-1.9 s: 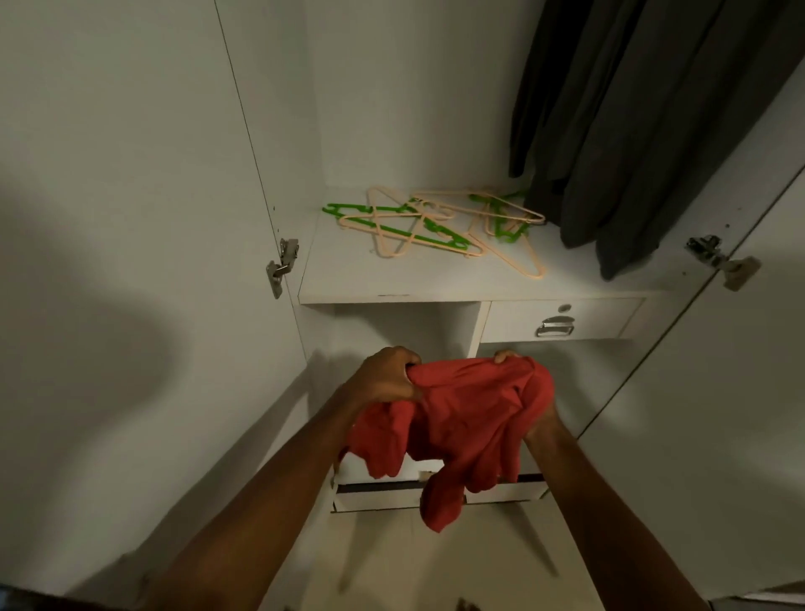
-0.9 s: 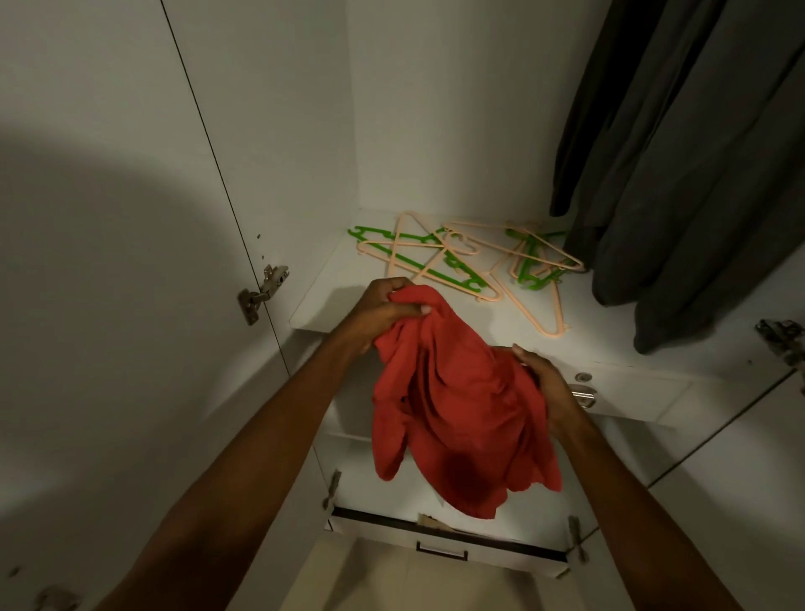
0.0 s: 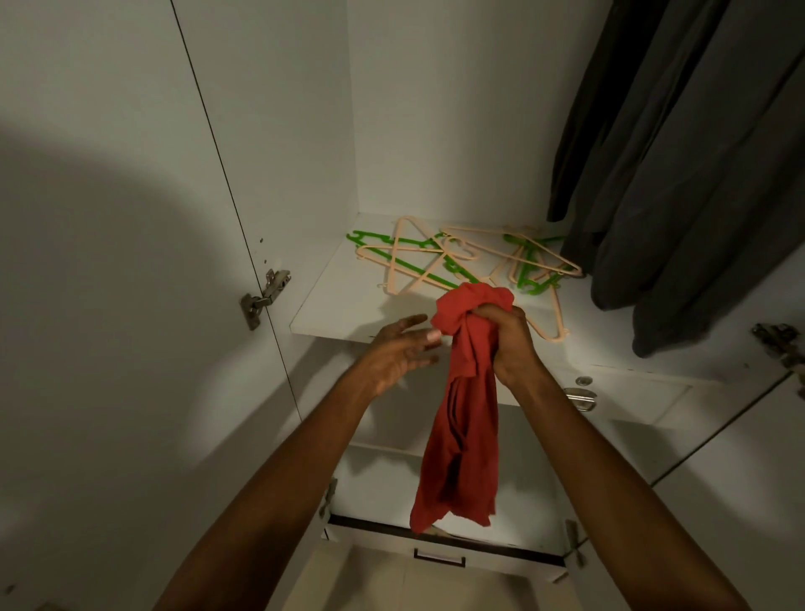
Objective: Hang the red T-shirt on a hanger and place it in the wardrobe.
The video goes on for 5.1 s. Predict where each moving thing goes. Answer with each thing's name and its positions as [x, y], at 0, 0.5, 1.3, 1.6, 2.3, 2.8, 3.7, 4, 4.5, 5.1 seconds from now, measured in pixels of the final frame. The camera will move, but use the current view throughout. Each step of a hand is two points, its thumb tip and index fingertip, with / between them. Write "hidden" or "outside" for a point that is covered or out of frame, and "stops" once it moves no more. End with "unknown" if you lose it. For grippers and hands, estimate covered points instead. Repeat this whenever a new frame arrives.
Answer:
red T-shirt: [465, 403] [471, 383] [451, 428] [443, 441] [397, 409] [406, 437] [414, 399] [420, 410] [449, 455] [435, 475]
left hand: [443, 345]/[435, 327] [428, 409]/[427, 402] [378, 389]/[391, 381] [379, 362]/[376, 369] [388, 329]/[405, 324] [421, 341]/[401, 326] [401, 316]/[398, 301] [402, 313]/[415, 284] [406, 337]/[410, 323] [381, 364]/[385, 343]
right hand: [470, 311]/[465, 299] [512, 283]/[517, 265] [546, 339]/[564, 328] [541, 370]/[550, 350] [500, 369]/[493, 394] [424, 358]/[409, 347] [499, 334]/[496, 348] [497, 367]/[481, 367] [516, 355]/[499, 364] [501, 399]/[505, 387]

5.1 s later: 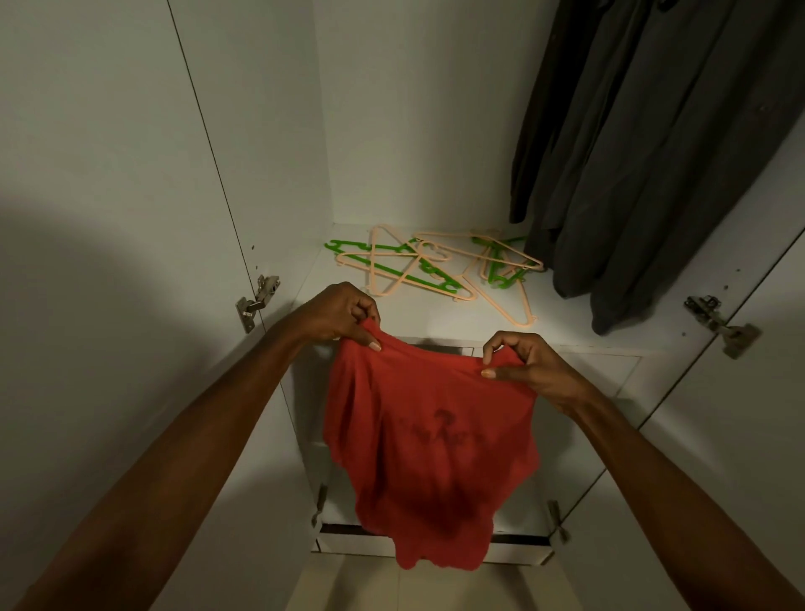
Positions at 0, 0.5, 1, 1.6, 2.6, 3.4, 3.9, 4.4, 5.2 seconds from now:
red T-shirt: [431, 447] [418, 446] [389, 418] [397, 428] [409, 360] [403, 363] stops
peach plastic hanger: [390, 259] [390, 259] [390, 259] [390, 259] [390, 259] [390, 259] [391, 257] [392, 234] [433, 210]
left hand: [375, 353]/[377, 334] [347, 333]/[370, 334] [333, 335]/[352, 332] [364, 323]/[323, 324] [352, 308]/[358, 298] [363, 302]/[360, 298] [358, 302]/[362, 295] [352, 300]/[359, 296] [360, 296]/[356, 287]
right hand: [485, 374]/[487, 364] [469, 398]/[450, 381] [452, 410]/[482, 401] [476, 348]/[471, 344] [461, 289]/[455, 287] [467, 286]/[468, 287] [405, 266]/[421, 269] [406, 258]/[404, 254] [429, 253]/[428, 248]

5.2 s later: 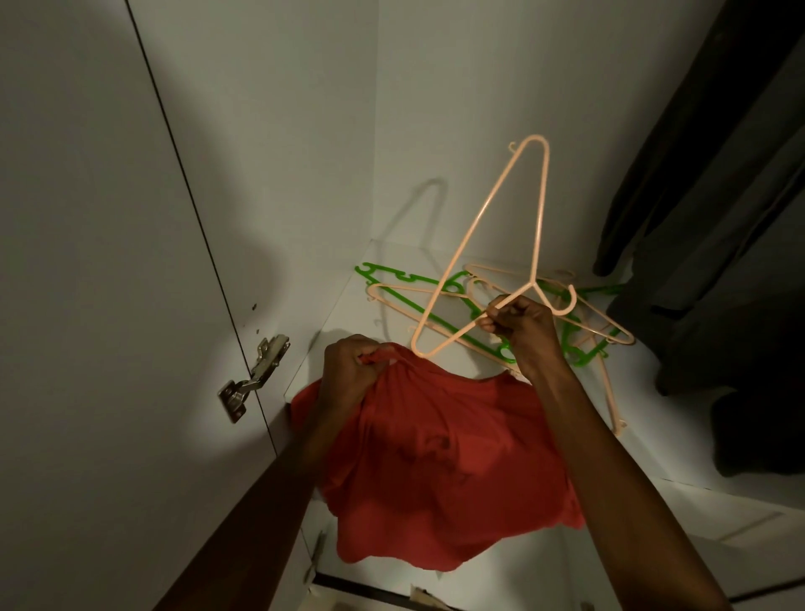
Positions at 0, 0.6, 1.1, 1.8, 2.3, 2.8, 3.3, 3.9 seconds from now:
red T-shirt: [434, 456] [439, 457] [433, 449] [452, 443] [457, 447] [458, 461] [460, 471] [470, 489]
peach plastic hanger: [503, 258] [467, 284] [452, 325] [514, 347] [505, 354] [474, 355] [480, 356] [473, 364]
left hand: [393, 361]/[388, 348] [389, 354]/[384, 343] [384, 335]/[387, 322] [382, 314]/[385, 298] [388, 306]/[392, 287] [397, 332]/[407, 317] [378, 368]/[397, 352] [409, 376]/[410, 375]
right hand: [490, 315]/[490, 309] [484, 335]/[481, 329] [512, 369]/[506, 363] [566, 375]/[556, 377] [553, 380]/[541, 378] [536, 371]/[509, 372] [529, 375]/[517, 379] [520, 382]/[504, 374]

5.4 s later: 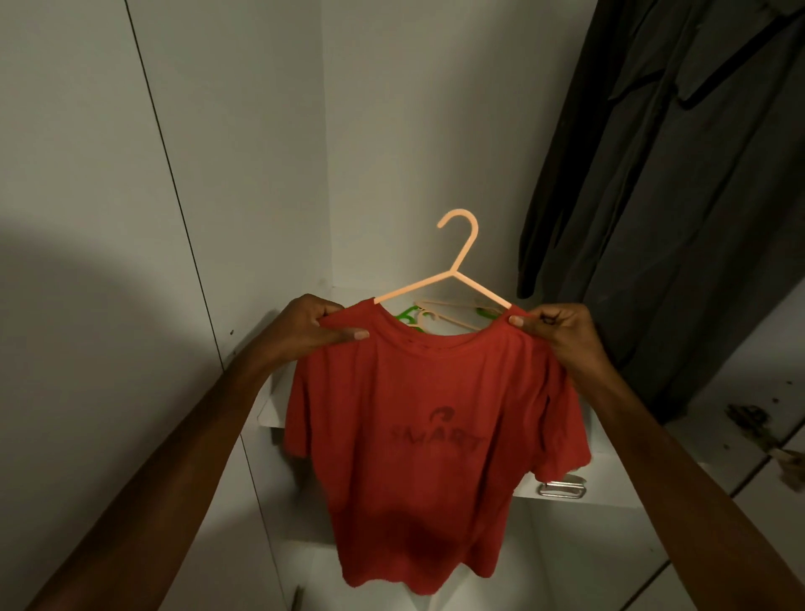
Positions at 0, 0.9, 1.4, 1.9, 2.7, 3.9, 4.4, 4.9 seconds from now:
red T-shirt: [430, 447] [431, 427] [425, 409] [438, 407] [538, 259] [684, 7] outside [684, 23]
peach plastic hanger: [450, 295] [469, 254] [471, 240] [466, 216] [564, 34] outside outside outside
left hand: [365, 330]/[362, 329] [351, 265]/[345, 291] [348, 236]/[336, 264] [354, 242]/[349, 273] [431, 123]/[433, 139] outside outside outside
right hand: [513, 321]/[515, 328] [552, 303]/[546, 288] [547, 309]/[543, 330] [587, 267]/[576, 282] [749, 52]/[726, 117] outside outside outside

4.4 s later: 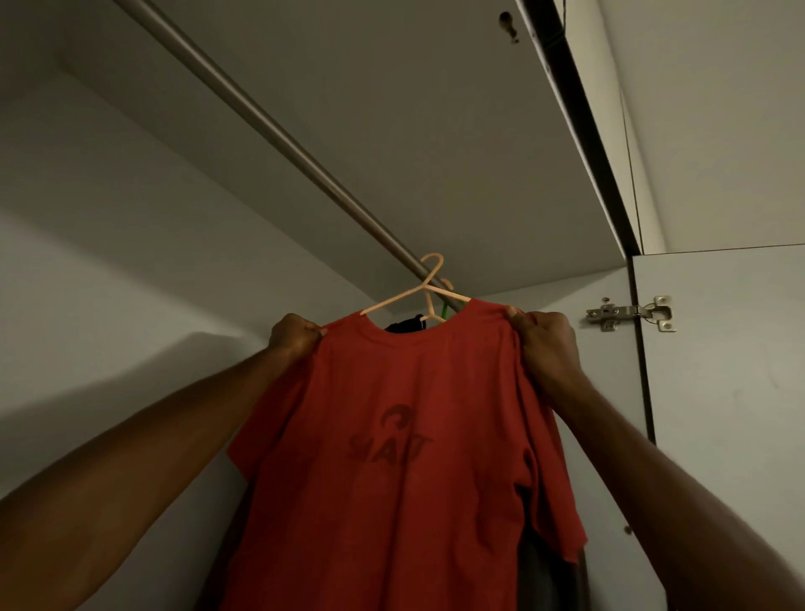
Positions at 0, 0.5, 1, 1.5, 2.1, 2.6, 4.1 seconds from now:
red T-shirt: [396, 464] [380, 486] [384, 504] [364, 539] [378, 534] [381, 536] [433, 594]
peach plastic hanger: [421, 302] [413, 319] [413, 321] [413, 325] [420, 323] [423, 331] [450, 342]
left hand: [324, 330]/[320, 342] [320, 350]/[314, 367] [323, 365]/[308, 357] [280, 401]/[277, 370] [408, 422]/[371, 342] [410, 407]/[388, 334] outside
right hand: [511, 306]/[528, 340] [497, 323]/[519, 363] [494, 342]/[504, 373] [494, 408]/[542, 363] [443, 414]/[483, 338] [445, 417]/[484, 342] outside

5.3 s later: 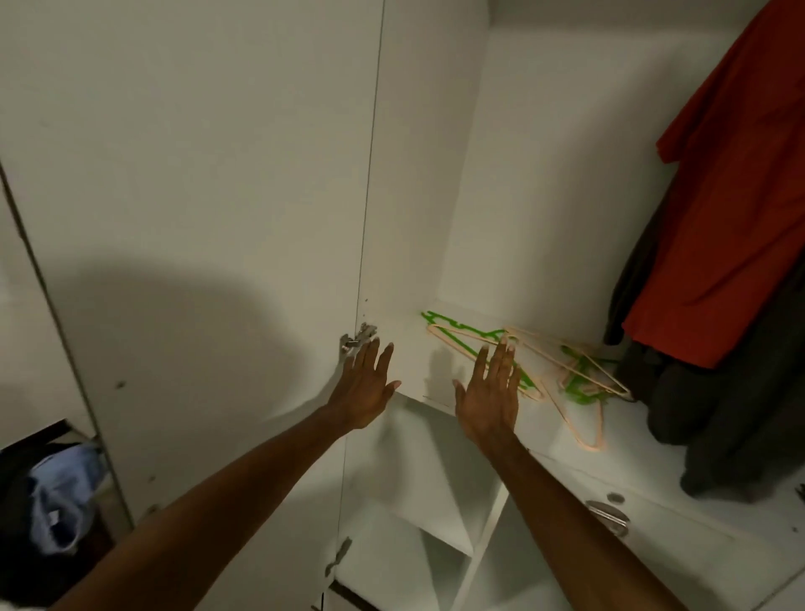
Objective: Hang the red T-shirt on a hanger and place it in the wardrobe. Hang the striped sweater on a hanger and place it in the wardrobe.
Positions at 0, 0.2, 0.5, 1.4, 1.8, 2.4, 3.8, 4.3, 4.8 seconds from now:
left hand: [395, 383]/[383, 349] [367, 426]/[349, 390] [287, 498]/[267, 450] outside outside outside outside outside outside
right hand: [455, 387]/[487, 359] [419, 423]/[446, 387] [342, 474]/[367, 427] outside outside outside outside outside outside

